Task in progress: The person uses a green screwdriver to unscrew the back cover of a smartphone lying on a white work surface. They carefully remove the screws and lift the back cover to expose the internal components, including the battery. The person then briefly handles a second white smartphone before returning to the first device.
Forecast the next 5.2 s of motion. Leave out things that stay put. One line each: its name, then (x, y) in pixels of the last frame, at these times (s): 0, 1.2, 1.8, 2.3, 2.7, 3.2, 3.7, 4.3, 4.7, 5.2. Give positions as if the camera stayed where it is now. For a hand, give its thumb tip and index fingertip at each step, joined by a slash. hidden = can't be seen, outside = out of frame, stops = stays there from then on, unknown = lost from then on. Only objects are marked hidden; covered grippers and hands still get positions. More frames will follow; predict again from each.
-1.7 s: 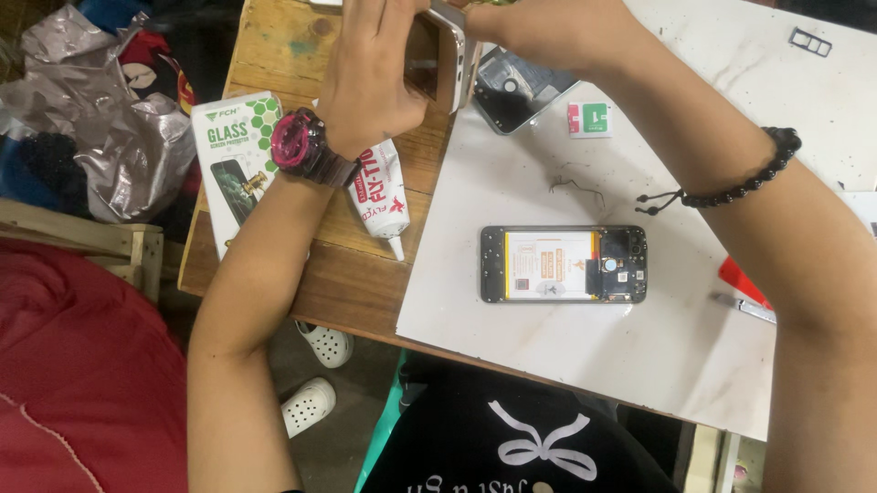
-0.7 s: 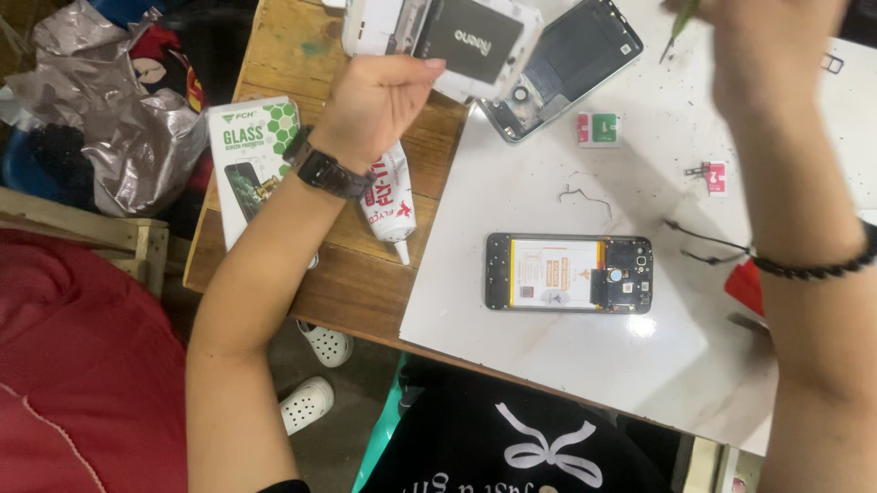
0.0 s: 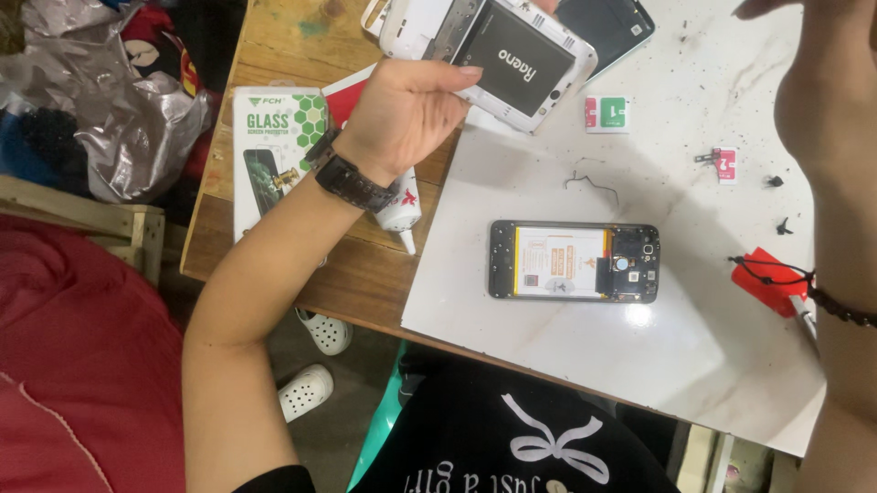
green screwdriver: hidden (575, 133) (568, 131) (545, 128) (538, 128) (559, 119) (551, 112) (558, 112) (555, 114) (537, 116)
left hand: (463, 70)/(489, 34) (497, 82)/(515, 39) (497, 84)/(510, 37) (494, 93)/(502, 51) (494, 87)/(505, 56) (496, 90)/(507, 46) (491, 87)/(502, 49) (492, 88)/(504, 49) (493, 90)/(507, 47) (495, 91)/(507, 42)
right hand: (711, 47)/(730, 32) (609, 127)/(621, 134) (597, 132)/(610, 136) (569, 149)/(576, 145) (592, 134)/(564, 125) (556, 136)/(589, 115) (554, 128)/(581, 116) (544, 136)/(568, 105) (542, 137)/(569, 113) (548, 124)/(556, 109)

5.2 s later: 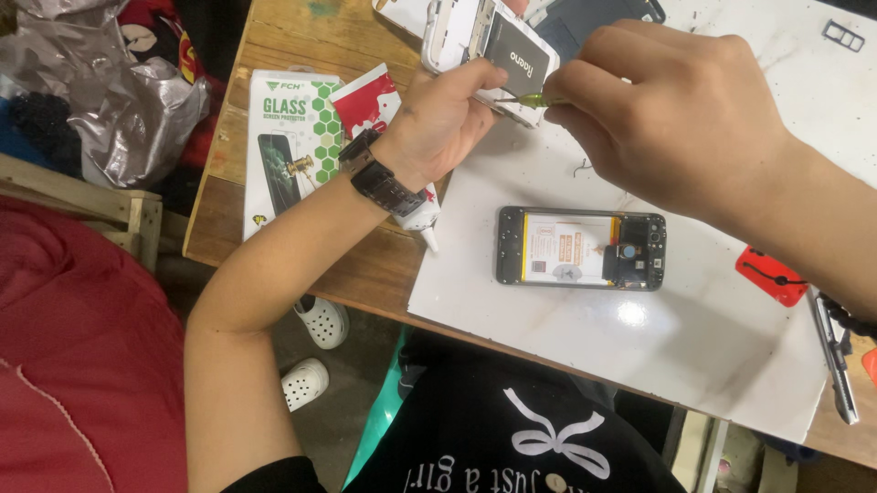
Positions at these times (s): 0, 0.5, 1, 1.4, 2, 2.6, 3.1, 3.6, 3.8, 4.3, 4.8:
white smartphone with exposed black battery: (491, 47) (490, 51) (495, 74) stops
green screwdriver: (545, 100) (734, 146) (764, 273) (741, 287) (739, 295) (738, 295) (732, 293) (710, 306) stops
left hand: (496, 72)/(509, 19) (493, 72)/(508, 3) (496, 103)/(509, 26) (492, 97)/(502, 38) (490, 93)/(503, 42) (492, 91)/(502, 43) stops
right hand: (556, 108)/(566, 92) (742, 158)/(736, 130) (771, 281)/(766, 272) (750, 300)/(743, 286) (743, 306)/(745, 292) (743, 305)/(741, 293) (740, 304)/(743, 296) (731, 324)/(736, 320) (724, 325)/(733, 323) stops

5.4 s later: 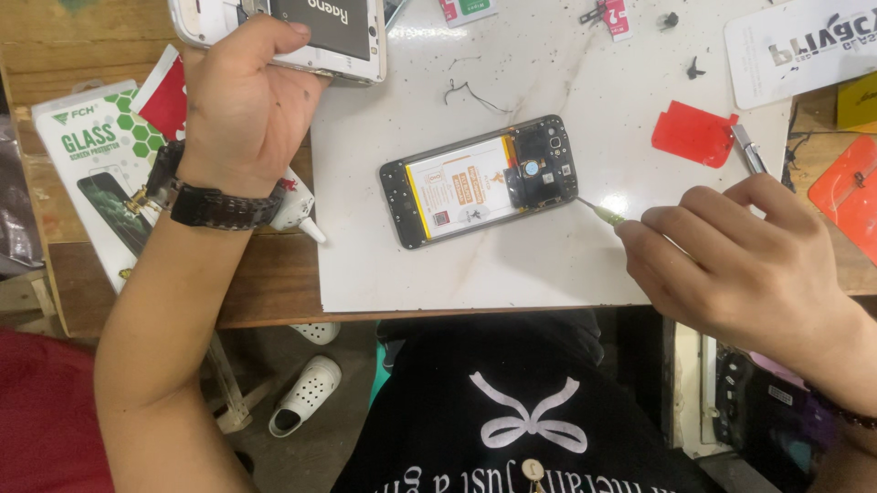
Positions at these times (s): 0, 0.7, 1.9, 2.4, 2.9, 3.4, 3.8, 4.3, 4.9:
white smartphone with exposed black battery: (279, 19) (277, 20) (278, 24) (279, 25) (279, 25) (290, 36) stops
left hand: (293, 35)/outside (288, 34)/outside (291, 34)/outside (291, 35)/outside (290, 30)/outside (297, 33)/(278, 11) (294, 37)/(276, 24) (295, 29)/(274, 31) (297, 29)/(274, 34)
right hand: (640, 239)/(651, 234) (642, 243)/(653, 235) (643, 235)/(653, 232) (641, 234)/(647, 227) (611, 209)/(634, 180) (635, 199)/(546, 165) (622, 208)/(592, 180) (642, 212)/(627, 204) (642, 207)/(629, 194)

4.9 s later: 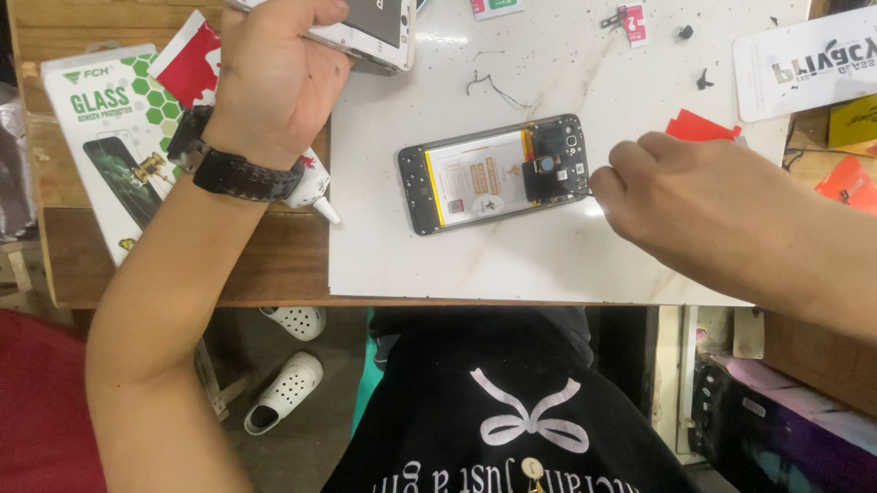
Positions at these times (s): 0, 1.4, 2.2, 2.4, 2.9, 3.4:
white smartphone with exposed black battery: (323, 14) (371, 7) (463, 130) (459, 125) (466, 126) (462, 132)
green screwdriver: hidden (635, 191) (472, 169) (473, 175) (485, 179) (479, 162)
red and white glue tube: (215, 95) (190, 134) (187, 245) stops
left hand: (331, 5)/(309, 8) (392, 48)/outside (473, 158)/(471, 28) (475, 151)/(465, 14) (469, 150)/(462, 18) (470, 163)/(467, 26)
right hand: (661, 213)/(650, 198) (657, 212)/(652, 188) (522, 187)/(485, 158) (516, 201)/(513, 171) (549, 206)/(534, 199) (531, 208)/(542, 139)

